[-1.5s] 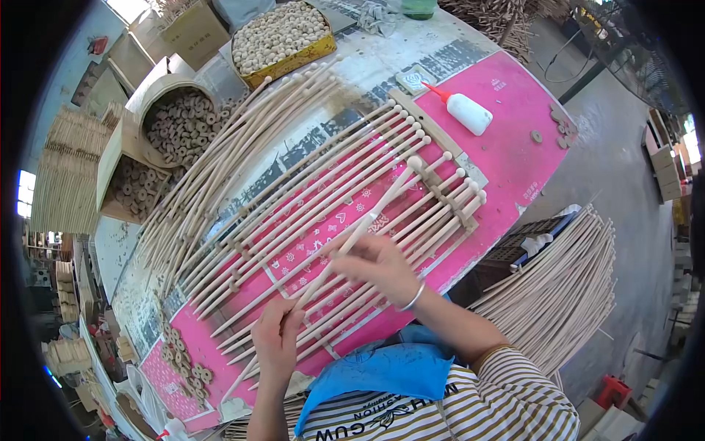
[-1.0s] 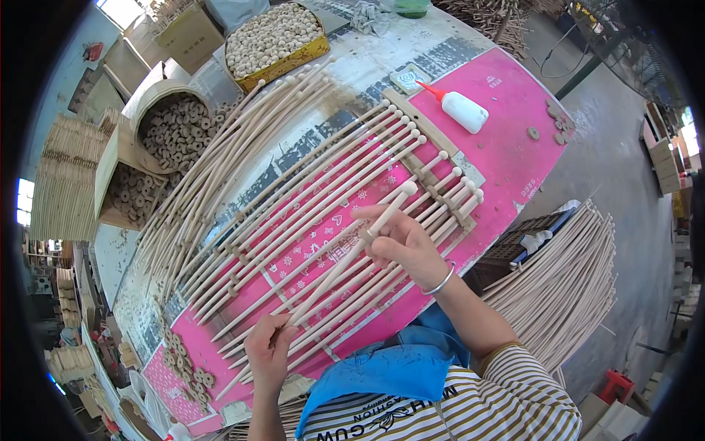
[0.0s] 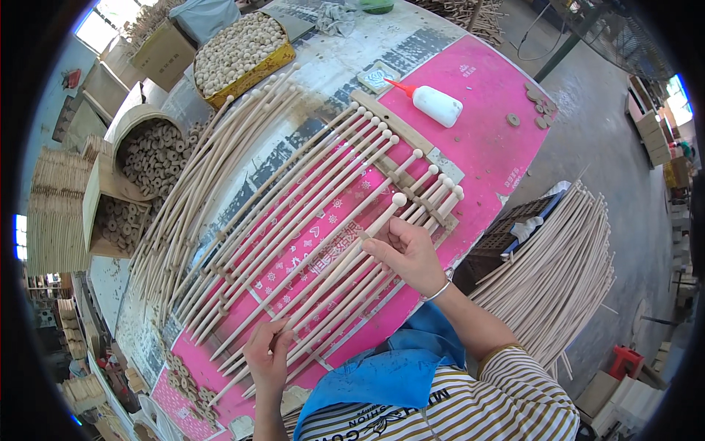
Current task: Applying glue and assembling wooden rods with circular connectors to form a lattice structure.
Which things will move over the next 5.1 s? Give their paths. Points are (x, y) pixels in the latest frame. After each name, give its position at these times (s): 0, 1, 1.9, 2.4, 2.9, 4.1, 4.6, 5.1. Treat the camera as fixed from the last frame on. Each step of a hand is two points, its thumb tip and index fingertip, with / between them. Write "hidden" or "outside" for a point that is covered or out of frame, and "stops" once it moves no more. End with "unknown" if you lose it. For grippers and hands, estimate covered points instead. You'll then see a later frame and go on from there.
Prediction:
ball-tipped wooden rod with ring: (315, 294) (314, 247) stops
ball-tipped wooden rod with ring: (286, 239) (286, 239) (291, 236) (314, 246) (315, 250) (307, 288) stops
left hand: (288, 332)/(286, 323) (311, 246)/(307, 242) (287, 249)/(290, 231) (276, 315)/(263, 287) (243, 354)/(234, 332) (277, 334)/(273, 316) (277, 330)/(274, 314) (277, 322)/(275, 306)
right hand: (365, 243)/(364, 239) (429, 210)/(420, 206) (384, 243)/(377, 240) (314, 234)/(303, 246) (343, 202)/(330, 219) (341, 246)/(329, 228) (353, 247)/(343, 230) (361, 231)/(356, 223)

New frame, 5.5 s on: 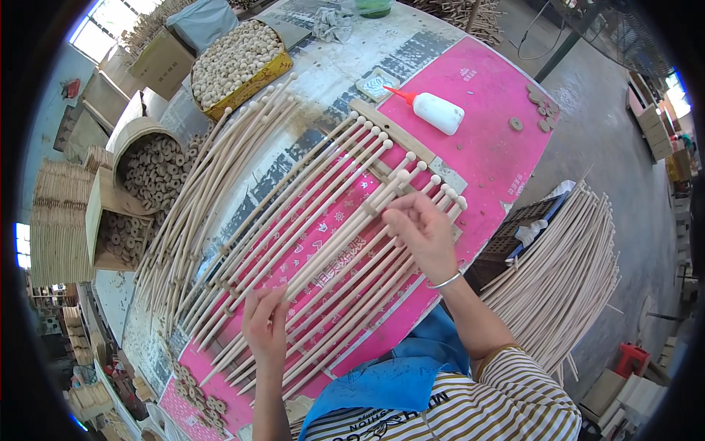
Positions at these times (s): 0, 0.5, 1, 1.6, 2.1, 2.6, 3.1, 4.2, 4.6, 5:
ball-tipped wooden rod with ring: (308, 273) (305, 251) (308, 251) (309, 249) (309, 249) (310, 249) (309, 250) (301, 250) stops
ball-tipped wooden rod with ring: (283, 243) (283, 243) (283, 243) (283, 243) (283, 243) (283, 243) (295, 244) (320, 274) (315, 290) (309, 303)
left hand: (284, 301)/(283, 287) (303, 254)/(302, 241) (306, 257)/(304, 241) (322, 261)/(317, 250) (321, 258)/(316, 251) (305, 255)/(306, 238) (306, 254)/(308, 240) (246, 360)/(234, 340) (260, 371)/(250, 347) (293, 332)/(268, 298)
right hand: (386, 214)/(388, 214) (422, 211)/(412, 211) (439, 179)/(431, 180) (391, 182)/(384, 174) (393, 185)/(387, 177) (394, 171)/(386, 162) (384, 175)/(380, 169) (350, 225)/(340, 248) (336, 241)/(332, 263) (300, 317)/(287, 302)

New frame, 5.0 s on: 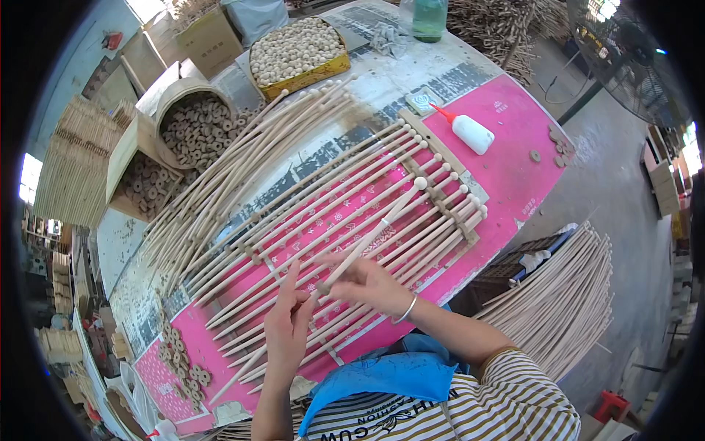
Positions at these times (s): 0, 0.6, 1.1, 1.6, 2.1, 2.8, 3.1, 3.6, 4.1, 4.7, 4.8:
ball-tipped wooden rod with ring: (327, 283) (334, 285) (337, 288) (344, 282) (345, 240) (348, 244) (341, 249) stops
ball-tipped wooden rod with ring: (302, 218) (302, 218) (302, 218) (302, 218) (302, 218) (302, 218) (306, 224) (324, 231) (328, 254) (323, 276) (323, 276)
left hand: (314, 303)/(298, 264) (300, 320)/(300, 299) (310, 316)/(312, 300) (319, 302)/(323, 288) (348, 241)/(352, 227) (354, 242)/(357, 226) (314, 234)/(316, 215) (299, 250)/(308, 231) (254, 324)/(250, 310) (306, 295)/(294, 263) (304, 298)/(294, 267)
right hand: (328, 286)/(315, 272) (375, 246)/(367, 227) (395, 249)/(386, 237) (403, 242)/(401, 236) (453, 220)/(445, 219) (448, 225)/(441, 221) (441, 233)/(434, 229) (370, 231)/(359, 220) (365, 209)/(350, 223) (313, 287)/(300, 274) (321, 281)/(308, 267)

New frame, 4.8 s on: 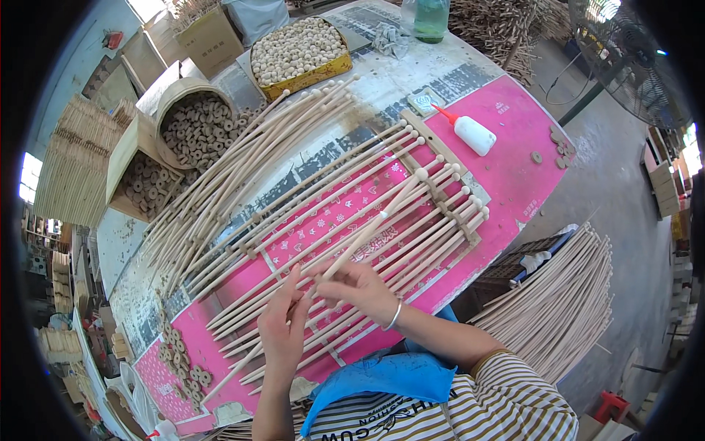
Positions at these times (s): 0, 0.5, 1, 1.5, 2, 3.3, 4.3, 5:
ball-tipped wooden rod with ring: (324, 278) (325, 281) (319, 280) (319, 271) (324, 229) (316, 235) stops
ball-tipped wooden rod with ring: (297, 214) (297, 214) (297, 214) (297, 214) (297, 214) (302, 217) (323, 265) (324, 276)
left hand: (305, 300)/(294, 269) (294, 315)/(294, 299) (293, 308)/(294, 293) (296, 291)/(298, 276) (326, 225)/(329, 215) (298, 226)/(306, 209) (305, 289)/(289, 251) (289, 308)/(284, 283)
right hand: (322, 283)/(309, 269) (366, 239)/(357, 224) (377, 236)/(366, 226) (384, 218)/(383, 215) (415, 212)/(408, 200) (384, 235)/(374, 223) (320, 262)/(310, 262) (364, 234)/(355, 220)

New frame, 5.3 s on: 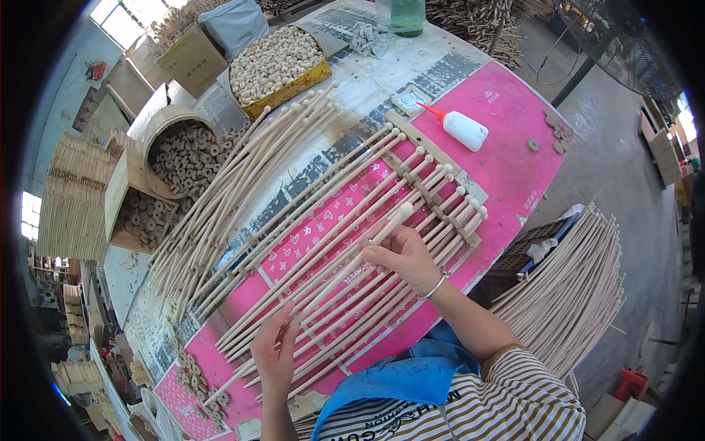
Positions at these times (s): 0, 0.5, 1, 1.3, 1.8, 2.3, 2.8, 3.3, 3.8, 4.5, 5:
ball-tipped wooden rod with ring: (328, 290) (328, 289) (321, 275) (310, 234) (320, 238) (313, 240) stops
ball-tipped wooden rod with ring: (289, 229) (289, 229) (289, 229) (289, 229) (289, 229) (300, 228) (298, 223) (317, 255) (318, 288) (323, 293) (323, 295)
left hand: (293, 327)/(290, 306) (295, 322)/(292, 304) (294, 299)/(295, 284) (307, 237)/(309, 226) (325, 227)/(327, 216) (306, 227)/(306, 209) (298, 234)/(302, 215) (273, 309)/(262, 284) (299, 319)/(285, 300) (296, 340)/(285, 320) (294, 341)/(289, 325)
right hand: (365, 254)/(355, 236) (373, 248)/(366, 236) (383, 228)/(386, 230) (389, 228)/(384, 226) (390, 230)/(381, 228) (385, 239)/(377, 239) (369, 258)/(362, 258) (346, 210)/(338, 223) (316, 269)/(310, 279) (334, 269)/(325, 256) (342, 264)/(333, 250)

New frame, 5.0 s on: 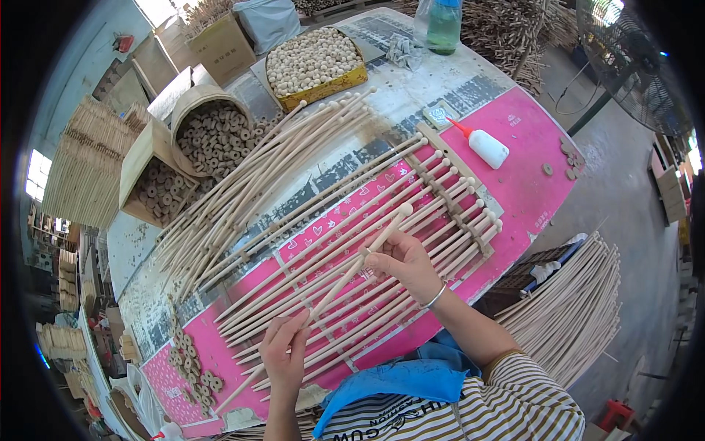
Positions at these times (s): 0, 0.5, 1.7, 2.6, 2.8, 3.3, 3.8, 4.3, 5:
ball-tipped wooden rod with ring: (334, 291) (336, 294) (331, 220) (318, 228) stops
ball-tipped wooden rod with ring: (305, 213) (305, 213) (305, 213) (307, 221) (305, 220) (335, 256) (336, 269) (338, 282) (331, 285)
left hand: (306, 330)/(304, 313) (309, 323)/(308, 308) (340, 214)/(343, 204) (305, 224)/(310, 210) (299, 225)/(306, 212) (265, 326)/(255, 303) (269, 338)/(262, 316) (318, 303)/(301, 264) (299, 316)/(298, 299)
right hand: (368, 257)/(359, 243) (378, 251)/(369, 239) (411, 220)/(405, 215) (397, 242)/(389, 237) (385, 247)/(377, 240) (384, 209)/(371, 220) (378, 225)/(365, 234) (330, 299)/(317, 280) (378, 245)/(368, 231)

